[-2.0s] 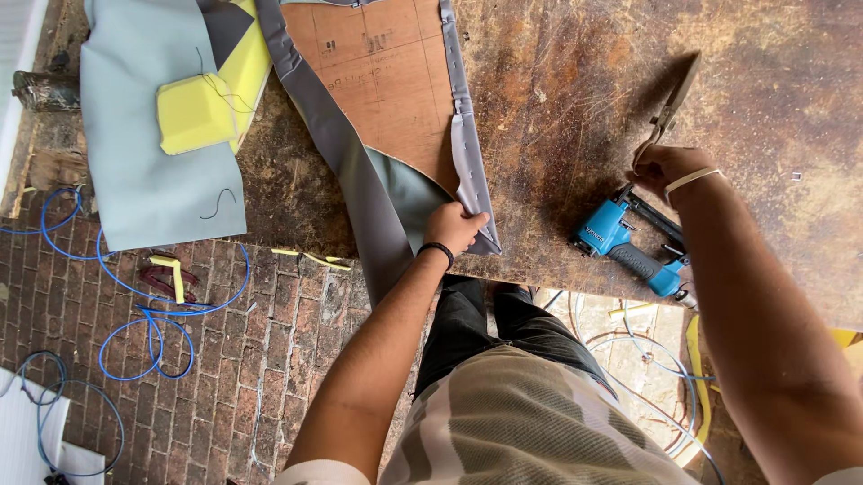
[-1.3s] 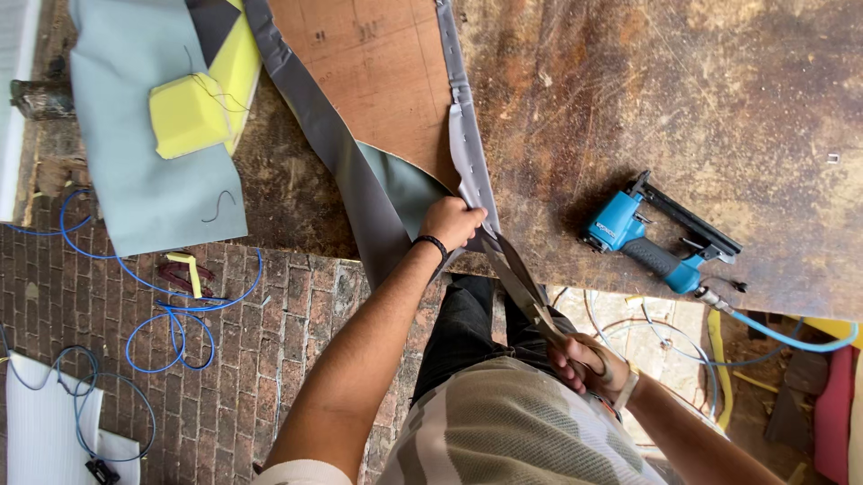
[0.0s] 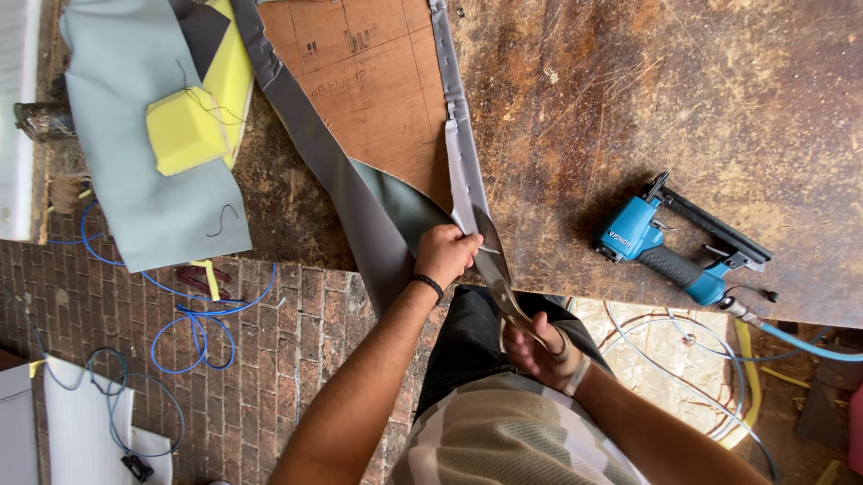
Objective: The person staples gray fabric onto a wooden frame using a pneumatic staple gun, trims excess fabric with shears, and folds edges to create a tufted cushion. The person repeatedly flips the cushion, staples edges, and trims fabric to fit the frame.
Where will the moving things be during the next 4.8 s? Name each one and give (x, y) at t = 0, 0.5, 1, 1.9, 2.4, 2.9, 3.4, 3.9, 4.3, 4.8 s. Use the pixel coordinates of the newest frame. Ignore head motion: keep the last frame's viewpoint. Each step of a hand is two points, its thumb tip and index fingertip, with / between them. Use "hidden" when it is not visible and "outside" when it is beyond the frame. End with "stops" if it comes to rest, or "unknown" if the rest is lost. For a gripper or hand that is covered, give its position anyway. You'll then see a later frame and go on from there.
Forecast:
gray upholstered wooden cushion panel: (382, 115) (379, 119) (374, 132) (402, 130) (409, 129) (404, 124) (413, 125) (412, 123) (420, 125) (424, 126)
large metal shears: (502, 290) (484, 279) (468, 245) (515, 176) (564, 75) (526, 80) (526, 80) (526, 80) (526, 80) (545, 70)
gray fabric offcut strip: hidden hidden hidden (360, 216) (323, 288) stops
left hand: (480, 234)/(475, 248) (466, 247)/(461, 261) (465, 263)/(457, 276) (384, 225)/(390, 238) (349, 209)/(334, 213) (361, 164)/(352, 127) (391, 190)/(386, 195) (356, 128)/(355, 121) (372, 131)/(366, 128) (278, 95)/(282, 95)
right hand: (540, 317)/(520, 342) (511, 312)/(507, 336) (506, 281)/(500, 306) (527, 207)/(545, 230) (549, 143)/(560, 124) (424, 189)/(426, 176) (418, 185)/(425, 175) (419, 182)/(425, 177) (424, 186)/(429, 180) (557, 131)/(583, 101)

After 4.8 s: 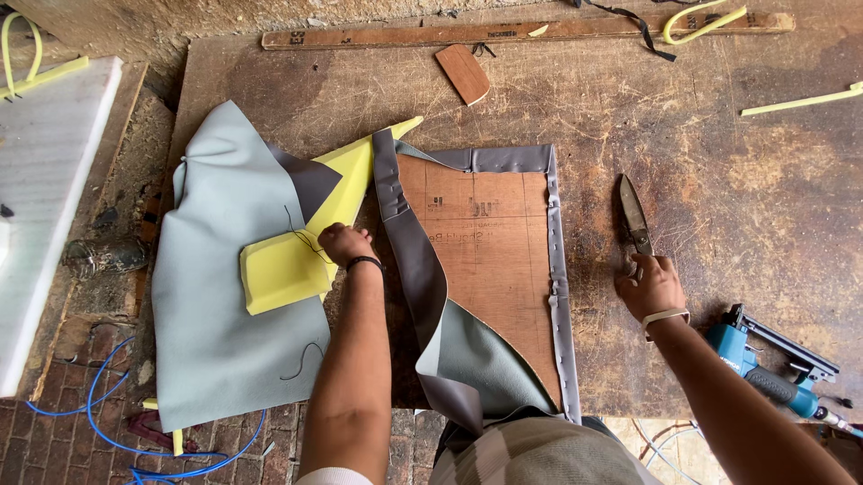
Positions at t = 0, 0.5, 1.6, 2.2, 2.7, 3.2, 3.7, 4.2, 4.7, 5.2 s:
gray upholstered wooden cushion panel: (485, 263) (495, 264) (487, 255) (483, 264) (484, 263) (488, 262) (469, 257) (467, 252) (484, 240) (481, 234)
large metal shears: (639, 236) (655, 237) (447, 311) (400, 321) (394, 325) (392, 332) (415, 376) (408, 381) (382, 348) (320, 335)
small dark gray fabric scrap: hidden hidden hidden hidden hidden hidden hidden (335, 417) (258, 389) (262, 400)
left hand: (342, 226)/(347, 226) (414, 217)/(409, 238) (389, 376)/(374, 371) (390, 376)/(385, 375) (389, 371)/(384, 370) (385, 372)/(380, 372) (388, 381)/(381, 383) (382, 377)/(378, 381) (337, 389)/(348, 396) (423, 342)/(420, 334)
right hand: (620, 276)/(638, 255) (641, 278)/(653, 269) (494, 301)/(477, 274) (431, 271)/(422, 270) (427, 280)/(416, 276) (433, 297)/(422, 285) (461, 351)/(461, 336) (451, 378)/(452, 348) (422, 358)/(439, 346) (360, 349)/(367, 335)

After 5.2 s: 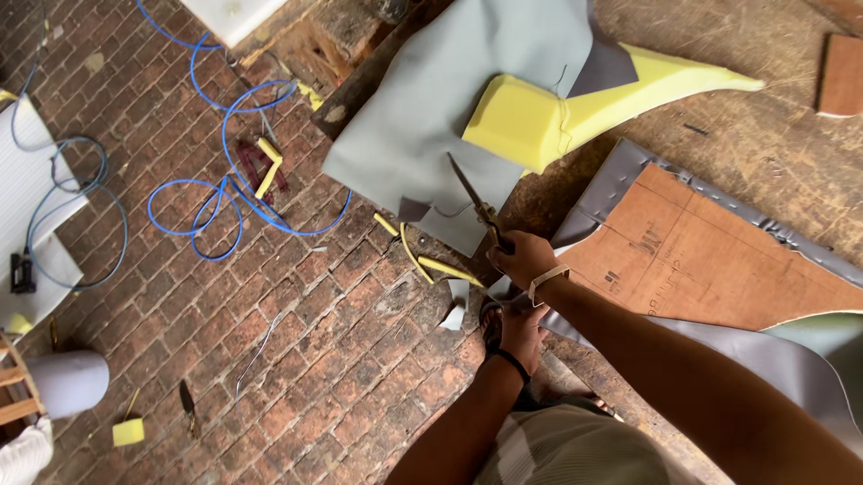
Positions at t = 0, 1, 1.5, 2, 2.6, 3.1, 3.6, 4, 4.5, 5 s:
gray upholstered wooden cushion panel: (694, 269) (840, 355) (803, 464) outside outside outside outside outside outside outside
large metal shears: (483, 212) (461, 202) (448, 196) stops
left hand: (546, 299)/(540, 288) outside outside outside outside outside outside outside outside outside
right hand: (490, 252)/(500, 247) outside outside outside outside outside outside outside outside outside

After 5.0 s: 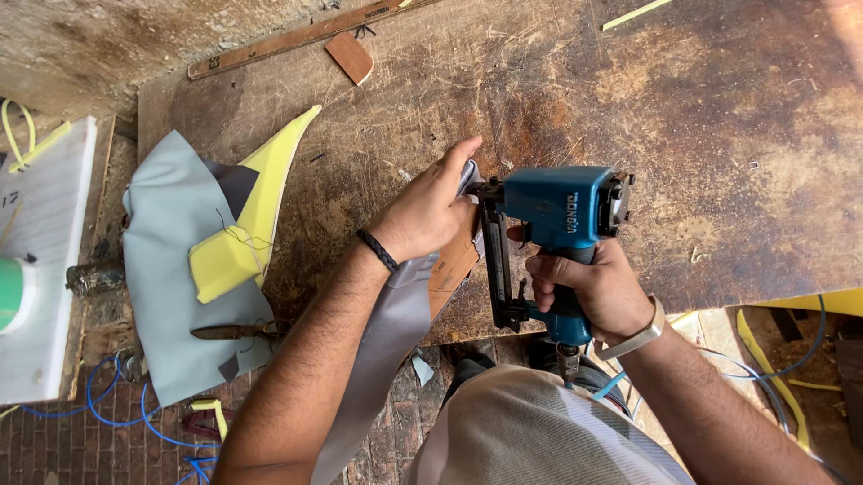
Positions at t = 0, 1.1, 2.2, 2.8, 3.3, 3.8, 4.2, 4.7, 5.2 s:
gray upholstered wooden cushion panel: (429, 283) (355, 118) (416, 226) (424, 246) (418, 243) (416, 241) (422, 231) (411, 228) (409, 222)
blue pneumatic staple gun: (556, 236) (487, 236) (441, 269) (365, 263) (363, 281) (356, 277) (356, 286) stops
left hand: (463, 201)/(478, 135) (220, 240)/(203, 216) (387, 305)/(390, 289) (392, 300)/(377, 271) (393, 312)/(382, 275) (391, 317)/(386, 291) (398, 307)/(394, 289) stops
right hand: (537, 267)/(522, 236) (472, 263)/(470, 253) (433, 286)/(444, 273) (359, 278)/(363, 272) (357, 297)/(361, 291) (353, 295)/(357, 288) (353, 301)/(355, 294) stops

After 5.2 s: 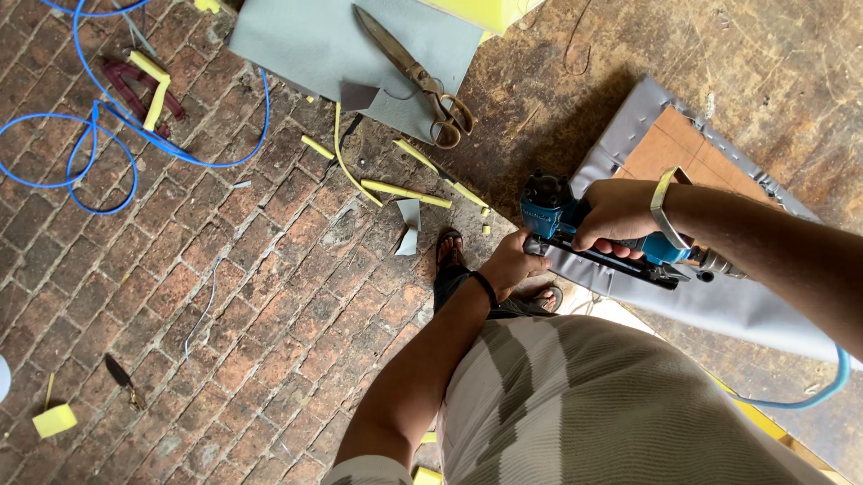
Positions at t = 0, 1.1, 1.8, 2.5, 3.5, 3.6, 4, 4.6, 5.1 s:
gray upholstered wooden cushion panel: (681, 222) (680, 252) (695, 255) (796, 267) (671, 219) (673, 221) (671, 226) (667, 235) (650, 237)
blue pneumatic staple gun: (587, 229) (658, 200) (723, 272) outside (849, 365) stops
left hand: (550, 263)/(550, 238) (540, 272)/(543, 228) (566, 235)/(559, 207) (710, 184)/(702, 160) (570, 293)/(561, 241) (564, 285)/(558, 239) (575, 213)/(572, 180) (602, 249)/(620, 201) (583, 236)/(618, 197)
right hand: (581, 247)/(606, 250) (639, 214)/(662, 226) (691, 279)/(703, 290) (836, 418)/(843, 414) (705, 276)/(711, 268) (676, 255)/(676, 246) (637, 219)/(647, 190) (676, 199)/(726, 161) (683, 198)/(678, 206)

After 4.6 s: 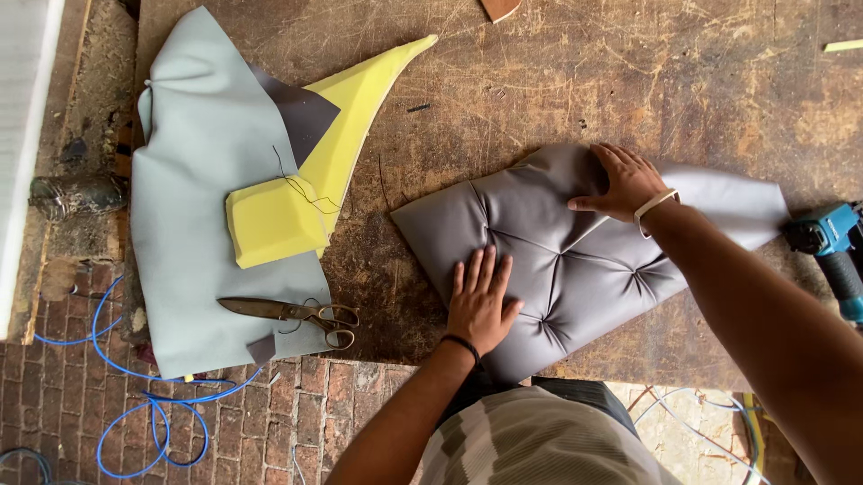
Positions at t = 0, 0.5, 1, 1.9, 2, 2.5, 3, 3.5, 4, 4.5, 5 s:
gray upholstered wooden cushion panel: (573, 249) (565, 256) (534, 146) (563, 194) (560, 194) (566, 195) (562, 171) (542, 204) (515, 207) (534, 224) (535, 244)
large metal shears: (299, 313) (299, 313) (299, 313) (299, 313) (299, 313) (299, 313) (299, 313) (299, 313) (299, 313) (284, 292) (300, 289)
left hand: (520, 301)/(506, 253) (494, 301)/(505, 246) (515, 228)/(488, 198) (566, 230)/(583, 216) (564, 230)/(578, 221) (577, 267)/(559, 227) (463, 252)/(487, 240) (550, 291)/(541, 267) (425, 336)/(422, 343) (318, 274)/(280, 301) (319, 270)/(300, 280)
right hand: (566, 206)/(592, 139) (575, 198)/(585, 199) (605, 120)/(587, 133) (628, 260)/(616, 258) (614, 263)/(609, 264) (633, 253)/(627, 248) (493, 287)/(488, 266) (561, 408)/(538, 398) (524, 357)/(509, 325) (488, 392)/(469, 381) (541, 367)/(537, 355)

